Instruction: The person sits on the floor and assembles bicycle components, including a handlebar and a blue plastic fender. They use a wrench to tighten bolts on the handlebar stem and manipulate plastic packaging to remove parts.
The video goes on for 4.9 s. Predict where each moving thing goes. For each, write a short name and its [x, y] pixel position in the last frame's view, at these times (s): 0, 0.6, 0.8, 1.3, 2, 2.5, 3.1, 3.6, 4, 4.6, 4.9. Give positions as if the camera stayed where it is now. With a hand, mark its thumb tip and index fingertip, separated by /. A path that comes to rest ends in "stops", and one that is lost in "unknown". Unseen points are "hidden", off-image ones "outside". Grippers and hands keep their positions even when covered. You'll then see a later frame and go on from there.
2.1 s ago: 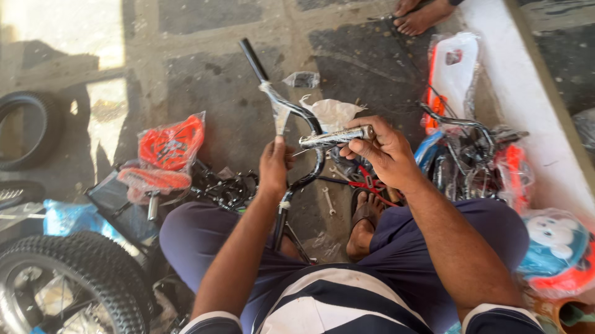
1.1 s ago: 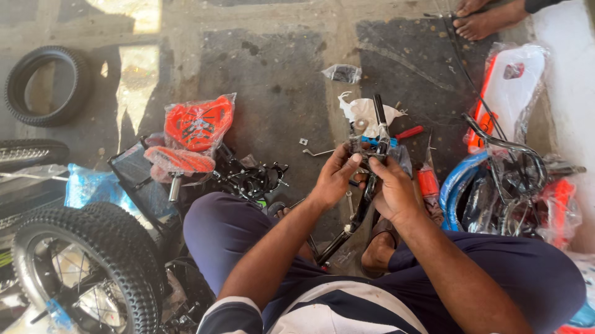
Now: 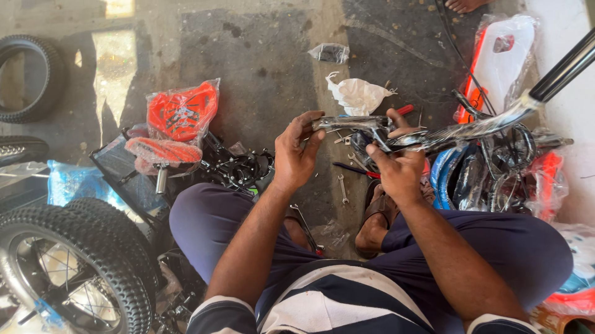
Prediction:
small black handlebar with stem: [428, 141] [408, 132] [365, 167] [327, 179] [329, 171] [327, 171] [328, 167] [334, 165] [328, 183] [345, 211] [343, 214]
left hand: [323, 133]/[319, 113] [331, 141]/[328, 116] [357, 145]/[364, 127] [357, 137]/[349, 112] [342, 142]/[341, 107] [335, 142]/[330, 105] [300, 114]/[322, 116] [315, 134]/[323, 123] [323, 139]/[308, 115] [348, 185]/[326, 136] [319, 165]/[334, 143]
right hand: [372, 150]/[389, 136] [377, 144]/[389, 131] [368, 148]/[362, 138] [370, 139]/[378, 115] [351, 131]/[366, 110] [346, 122]/[338, 115] [343, 129]/[355, 117] [343, 159]/[333, 174] [332, 187]/[340, 180] [339, 159]/[334, 149] [327, 155]/[327, 149]

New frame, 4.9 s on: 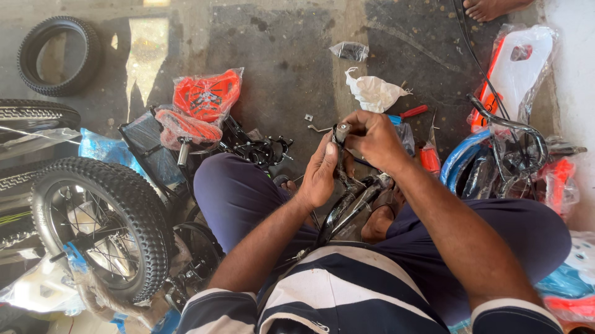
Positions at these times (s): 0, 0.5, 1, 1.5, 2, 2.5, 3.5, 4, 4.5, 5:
small black handlebar with stem: [350, 195] [322, 194] [318, 207] [327, 199] [326, 189] [326, 187] [321, 186] [337, 169] [362, 149] [339, 105]
left hand: [331, 145]/[347, 126] [326, 152]/[334, 142] [307, 163]/[300, 160] [305, 173]/[294, 130] [334, 147]/[335, 125] [326, 148]/[323, 139] [319, 144]/[319, 122] [291, 77]/[303, 75] [343, 160]/[340, 122] [326, 110]/[317, 109]
right hand: [340, 138]/[340, 132] [322, 190]/[329, 166] [309, 187]/[323, 180] [325, 175]/[326, 157] [346, 146]/[349, 117] [344, 134]/[337, 125] [338, 137]/[334, 117] [328, 166]/[346, 129] [345, 123]/[347, 126] [418, 121]/[391, 126]

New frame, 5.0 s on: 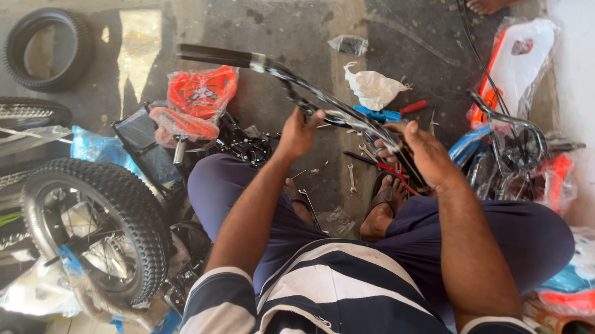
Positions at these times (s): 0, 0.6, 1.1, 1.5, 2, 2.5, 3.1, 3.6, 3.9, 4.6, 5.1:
small black handlebar with stem: [335, 107] [325, 95] [310, 93] [309, 107] stops
large plastic-wrapped black handlebar: [516, 135] [516, 135] [516, 135] [516, 135] [547, 135] [550, 70] [451, 70] [490, 121] [491, 132] [485, 139] [493, 149]
left hand: [321, 112]/[312, 110] [290, 91]/[300, 98] [320, 109]/[319, 108] [344, 115]/[341, 115] [340, 122]/[335, 122] [365, 127]/[356, 116] [363, 132]/[348, 117] [379, 165]/[379, 119] [374, 154]/[383, 130] [370, 139]/[372, 132] [385, 183]/[376, 169]
right hand: [415, 124]/[387, 128] [397, 142]/[394, 142] [331, 147]/[343, 135] [368, 148]/[373, 145] [499, 157]/[528, 154] [563, 78]/[546, 94] [460, 106]/[452, 107] [476, 108]/[446, 121] [468, 123]/[446, 128] [430, 118]/[425, 128] [449, 116]/[441, 125]

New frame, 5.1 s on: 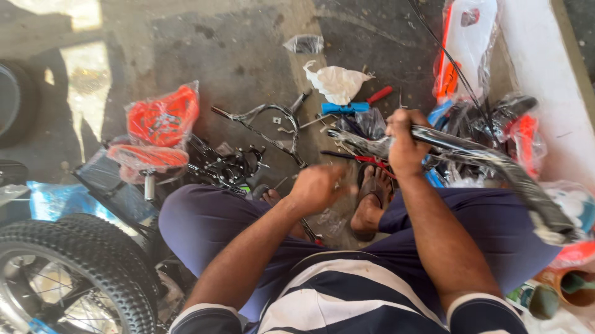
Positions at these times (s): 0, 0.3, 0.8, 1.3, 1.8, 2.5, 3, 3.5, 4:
large plastic-wrapped black handlebar: [442, 147] [415, 157] [418, 160] [415, 161] [376, 166] [392, 149] [319, 162] [340, 149] [390, 133]
left hand: [355, 189]/[344, 176] [335, 152]/[325, 128] [331, 159]/[331, 144] [326, 145]/[332, 155] [329, 145]/[325, 158] [338, 173]/[331, 179] [321, 147]/[322, 154] [335, 168]/[331, 167] [334, 176]/[323, 158]
right hand: [401, 113]/[395, 122] [392, 122]/[386, 127] [389, 115]/[379, 126] [404, 118]/[385, 130] [397, 123]/[378, 134] [390, 110]/[376, 129] [348, 125]/[343, 146] [339, 127]/[343, 141] [381, 101]/[379, 115]

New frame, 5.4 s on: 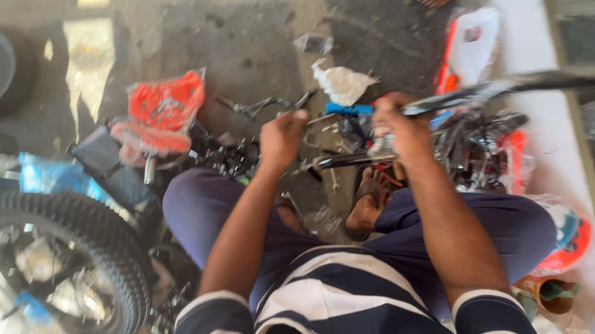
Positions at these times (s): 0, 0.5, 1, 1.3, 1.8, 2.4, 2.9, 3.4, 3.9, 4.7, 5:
large plastic-wrapped black handlebar: [428, 116] [359, 88] [369, 101] [376, 103] [356, 118] [340, 152] [340, 145] [320, 167] [328, 151] [343, 132] [348, 141]
left hand: [303, 119]/[296, 124] [350, 160]/[335, 153] [363, 174]/[348, 168] [273, 143]/[236, 109] [260, 124]/[252, 103] [312, 141]/[312, 115] [320, 167]/[318, 157] [291, 106]/[289, 113] [295, 140]/[286, 132] [357, 203]/[345, 200] [299, 167]/[288, 132]
right hand: [382, 107]/[390, 115] [349, 145]/[364, 112] [372, 121]/[359, 127] [389, 117]/[378, 122] [362, 128]/[358, 134] [325, 148]/[327, 127] [328, 133]/[337, 126] [310, 170]/[319, 157] [315, 149]/[323, 138] [330, 125]/[338, 121] [332, 133]/[336, 133]

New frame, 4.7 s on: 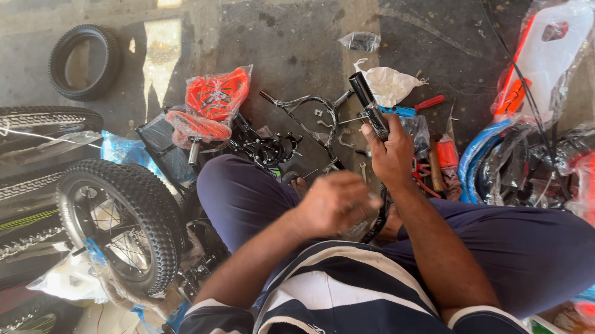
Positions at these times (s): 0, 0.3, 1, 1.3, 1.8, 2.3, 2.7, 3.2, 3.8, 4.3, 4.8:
large plastic-wrapped black handlebar: [377, 135] [379, 144] [369, 155] [380, 142] [403, 152] [393, 153] [393, 147] [376, 153] [352, 159] [345, 158] [341, 160]
left hand: [377, 207]/[366, 202] [326, 164]/[320, 129] [358, 141]/[363, 120] [404, 140]/[403, 111] [430, 148]/[438, 115] [401, 135]/[407, 118] [385, 145]/[380, 136] [377, 140]/[384, 115] [350, 135]/[344, 122] [350, 139]/[345, 122] [338, 138]/[333, 130]
right hand: [363, 126]/[373, 123] [363, 134]/[368, 134] [351, 146]/[354, 120] [378, 144]/[380, 120] [387, 137]/[384, 136] [381, 130]/[382, 125] [400, 115]/[395, 120] [367, 131]/[370, 124] [348, 141]/[348, 133] [342, 144]/[342, 140] [338, 146]/[338, 137]

